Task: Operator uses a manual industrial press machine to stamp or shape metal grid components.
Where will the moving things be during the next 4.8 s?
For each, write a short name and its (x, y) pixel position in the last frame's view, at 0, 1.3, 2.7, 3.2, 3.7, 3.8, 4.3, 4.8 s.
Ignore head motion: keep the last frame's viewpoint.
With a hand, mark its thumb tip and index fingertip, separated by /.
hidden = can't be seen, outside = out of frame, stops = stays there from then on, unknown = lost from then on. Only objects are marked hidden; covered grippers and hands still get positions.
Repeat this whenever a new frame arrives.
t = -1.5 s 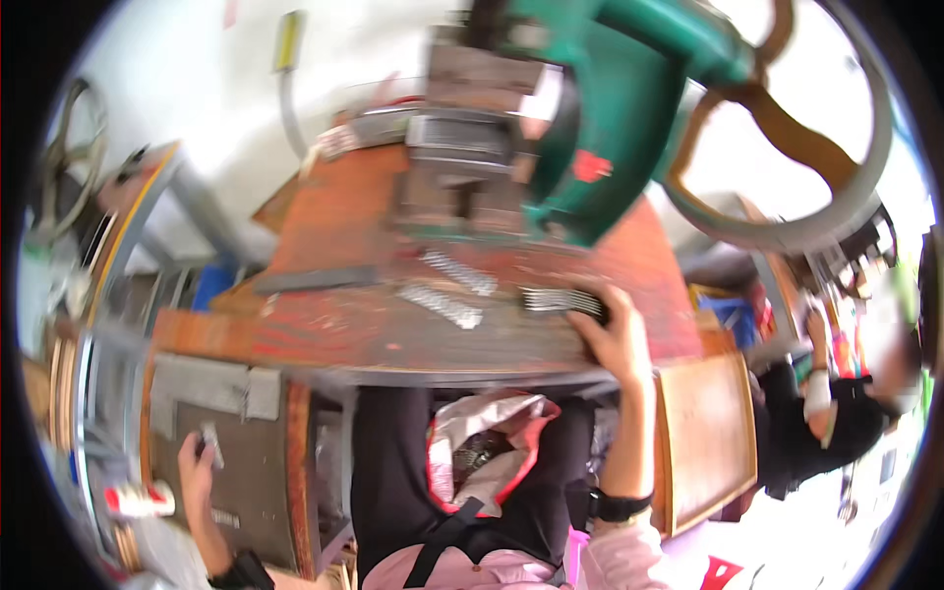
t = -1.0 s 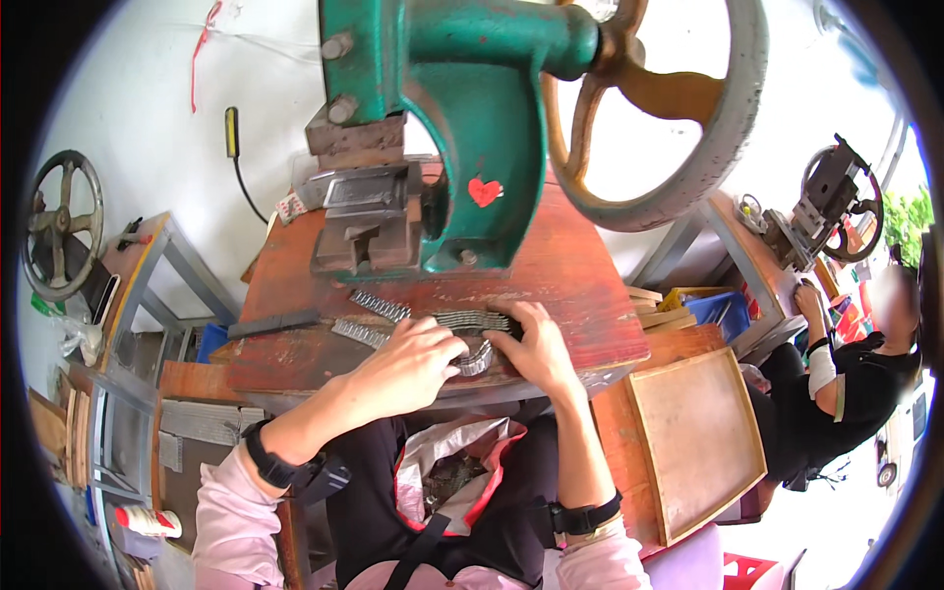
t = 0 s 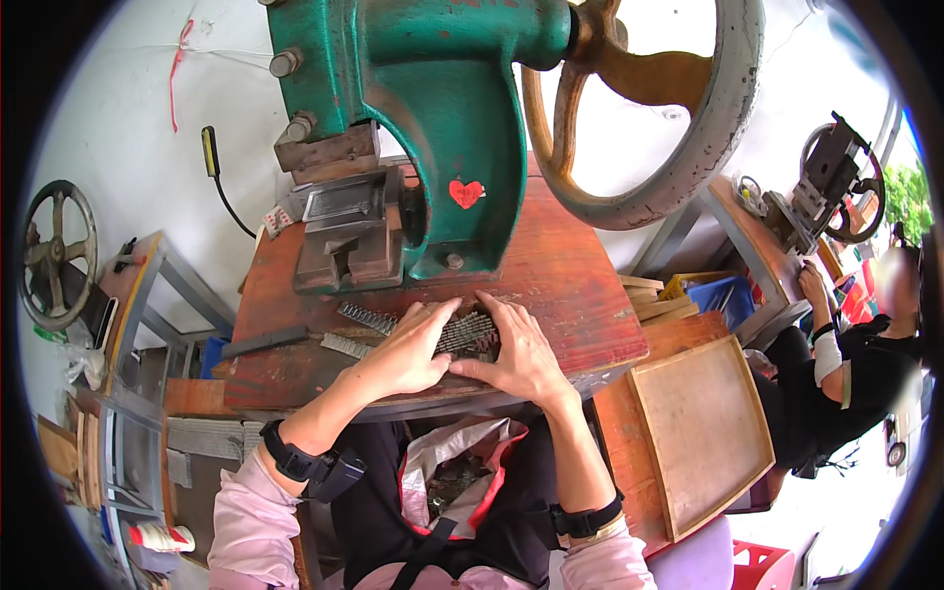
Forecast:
flat dark metal bar: (265, 341) (265, 341) (281, 347) (338, 205) (346, 207) stops
stack of metal grid strips: (466, 335) (448, 350) (338, 188) stops
left hand: (450, 356)/(456, 298) (435, 382)/(433, 312) (269, 362)/(265, 342) (331, 220)/(317, 199) (342, 221)/(319, 200) (339, 219)/(319, 199) (340, 220)/(320, 200) (345, 217)/(333, 195)
right hand: (477, 353)/(486, 295) (464, 372)/(462, 312) (465, 295)/(485, 263) (512, 311)/(526, 294) (512, 312)/(525, 295) (511, 312)/(526, 294) (514, 312)/(527, 295) (719, 112)/(764, 81)

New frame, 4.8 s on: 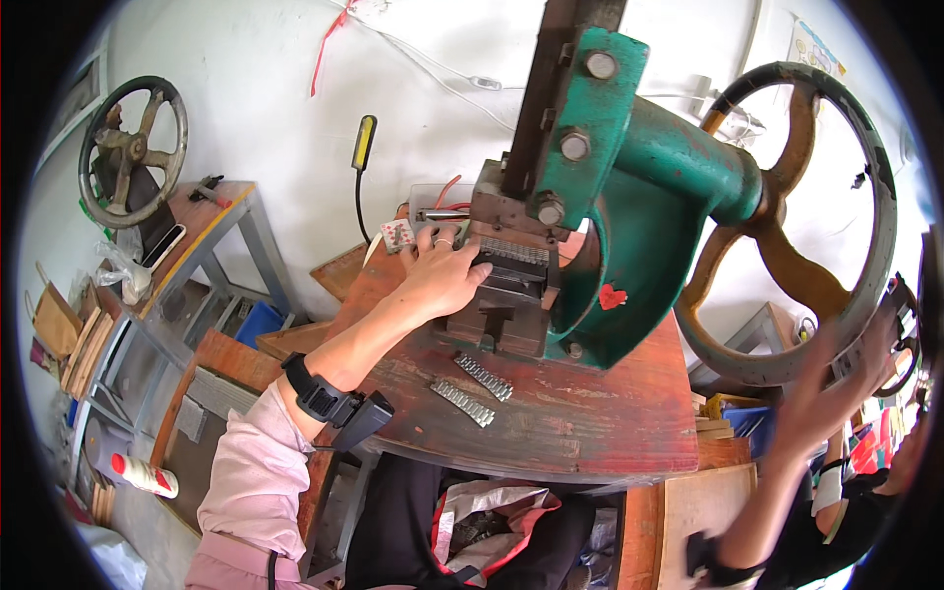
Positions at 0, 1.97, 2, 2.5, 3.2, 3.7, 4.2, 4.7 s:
flat dark metal bar: (501, 264) (398, 363) (394, 372) (384, 369) stops
stack of metal grid strips: (513, 249) (513, 249) (513, 249) (508, 257) (439, 423) (458, 502) (506, 515) (510, 543)
left hand: (488, 271)/(476, 242) (394, 358)/(381, 333) (383, 374)/(371, 348) (499, 266)/(483, 239) (418, 432)/(389, 403) (440, 509)/(416, 483) (498, 527)/(475, 505) (497, 545)/(477, 538)
right hand: (833, 328)/(867, 313) (842, 115)/(865, 148) (842, 114)/(866, 149) (844, 123)/(864, 151) (681, 455)/(682, 456) (668, 529)/(637, 527) (540, 525)/(526, 493) (535, 497)/(525, 480)

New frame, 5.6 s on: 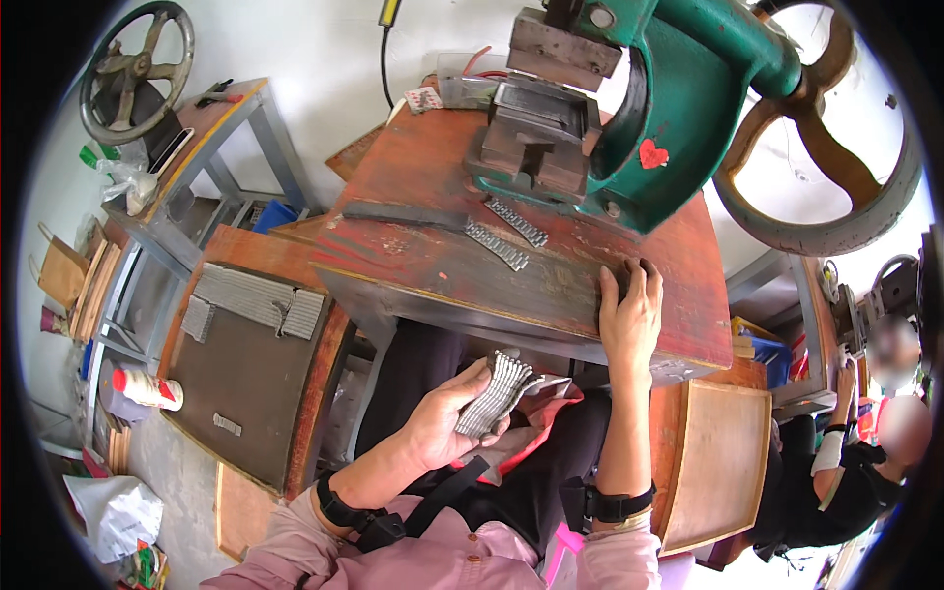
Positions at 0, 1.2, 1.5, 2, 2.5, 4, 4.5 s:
stack of metal grid strips: (494, 395) (201, 329) (200, 328) (199, 324) hidden hidden hidden
stack of metal grid strips: (302, 314) (302, 314) (302, 314) (302, 314) (302, 314) (577, 285) (571, 286)
left hand: (479, 368)/(510, 368) (222, 337)/(211, 326) (217, 334)/(207, 320) (222, 333)/(206, 321) (236, 356)/(221, 341) (568, 307)/(578, 262) (537, 305)/(558, 251)
right hand: (607, 273)/(631, 262) (631, 277)/(644, 273) (620, 270)/(638, 270) (627, 275)/(642, 273) (619, 284)/(631, 277) (651, 259)/(610, 236) (572, 313)/(589, 263)

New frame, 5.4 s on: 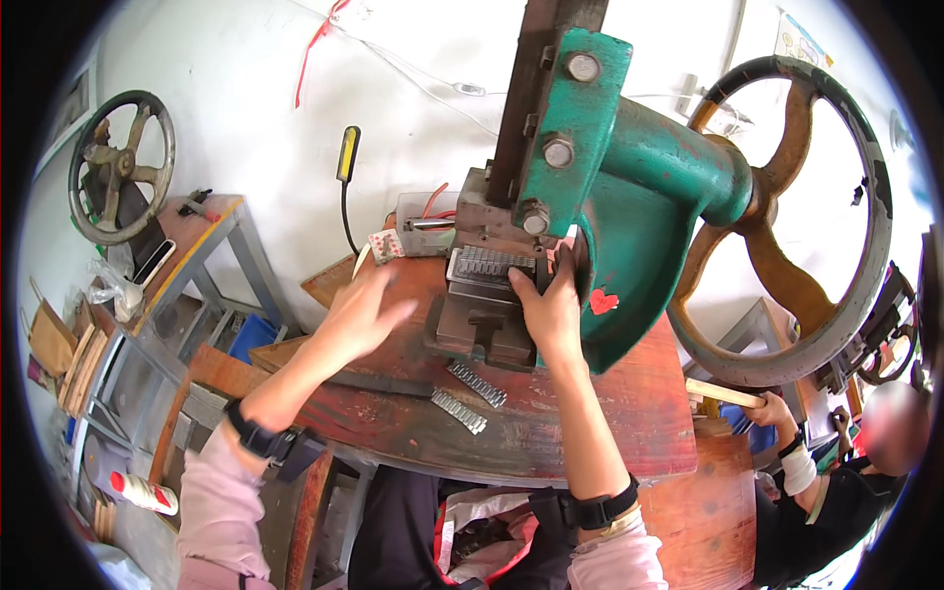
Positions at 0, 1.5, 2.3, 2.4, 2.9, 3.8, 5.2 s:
flat dark metal bar: (383, 383) (481, 272) (470, 270) (472, 272) (471, 273) (389, 389) (373, 388)
stack of metal grid strips: (493, 265) (499, 262) (499, 262) (499, 262) (499, 262) (499, 262) (411, 490)
left hand: (413, 321)/(388, 274) (472, 280)/(455, 254) (479, 278)/(426, 243) (481, 277)/(453, 247) (483, 278)/(470, 256) (382, 391)/(369, 363) (403, 447)/(439, 457)
right hand: (514, 279)/(564, 249) (569, 410)/(575, 399) (842, 151)/(855, 193) (834, 253)/(850, 273) (859, 246)/(853, 265) (829, 109)/(842, 128) (757, 243)/(786, 221)

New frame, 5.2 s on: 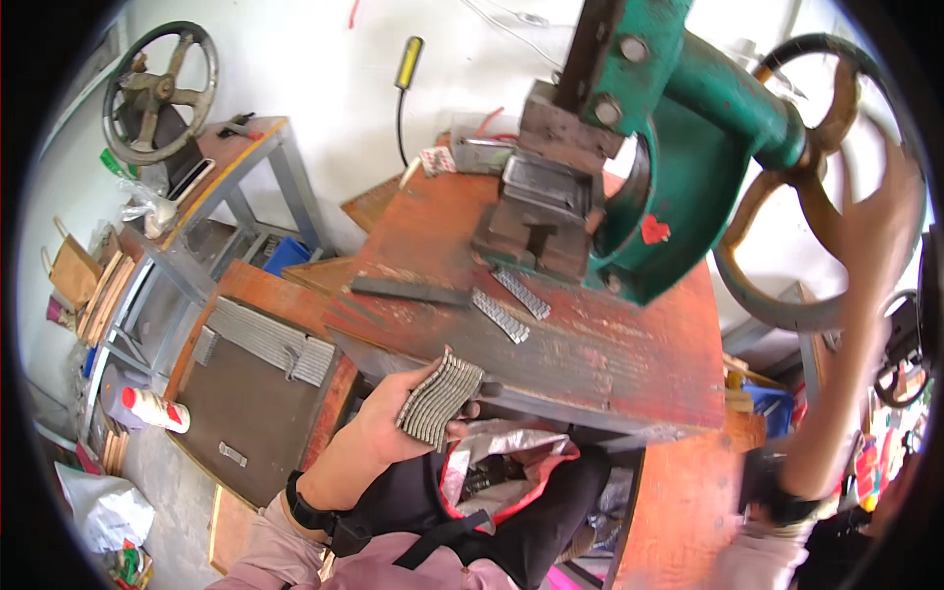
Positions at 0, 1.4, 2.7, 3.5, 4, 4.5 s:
stack of metal grid strips: (440, 400) (200, 353) hidden hidden hidden hidden
stack of metal grid strips: (313, 361) (313, 361) (316, 365) (555, 358) (540, 264) (549, 185)
left hand: (437, 354)/(474, 367) (216, 358)/(205, 343) (315, 390)/(321, 369) (535, 377)/(555, 305) (517, 279)/(504, 186) (491, 185)/(453, 125)
right hand: (809, 188)/(835, 173) (629, 334)/(645, 336) (593, 351)/(611, 334) (568, 378)/(595, 331) (556, 288)/(603, 234) (572, 195)/(622, 170)

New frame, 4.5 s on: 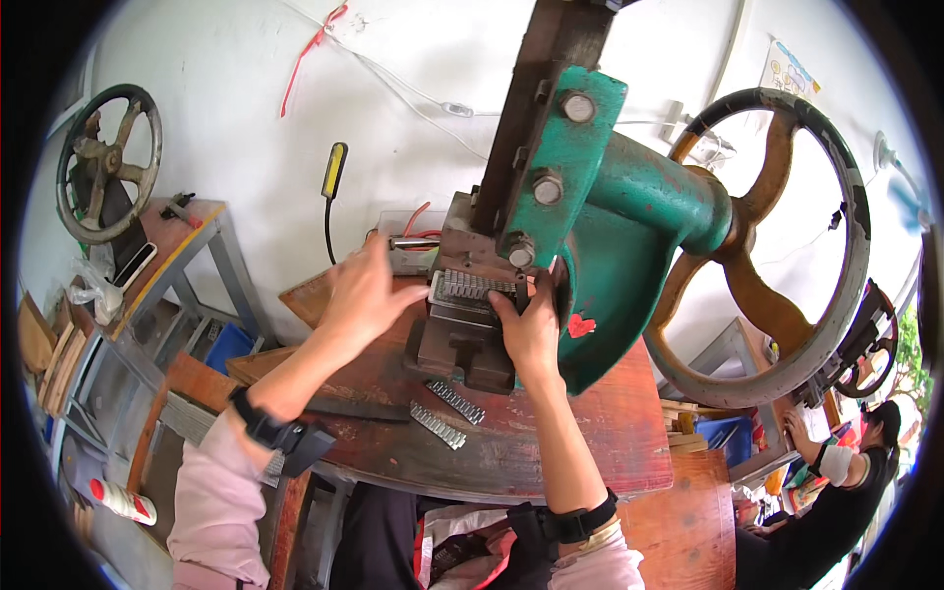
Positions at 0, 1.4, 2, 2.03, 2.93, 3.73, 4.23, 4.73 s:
flat dark metal bar: (358, 409) (467, 297) (452, 295) (452, 296) (452, 294) (377, 418) stops
stack of metal grid strips: (475, 288) (477, 285) (477, 285) (477, 285) (477, 285) (477, 285) (487, 294) (385, 473)
left hand: (418, 296)/(379, 237) (452, 300)/(435, 271) (454, 297)/(391, 271) (457, 297)/(394, 279) (456, 296)/(392, 276) (393, 380)/(392, 338) (500, 314)/(499, 285) (371, 443)/(403, 434)
right hand: (498, 299)/(546, 267) (646, 415)/(654, 397) (826, 234)/(838, 263) (823, 275)/(837, 292) (785, 329)/(789, 335) (817, 134)/(841, 138) (815, 136)/(843, 144) (820, 182)/(846, 160)

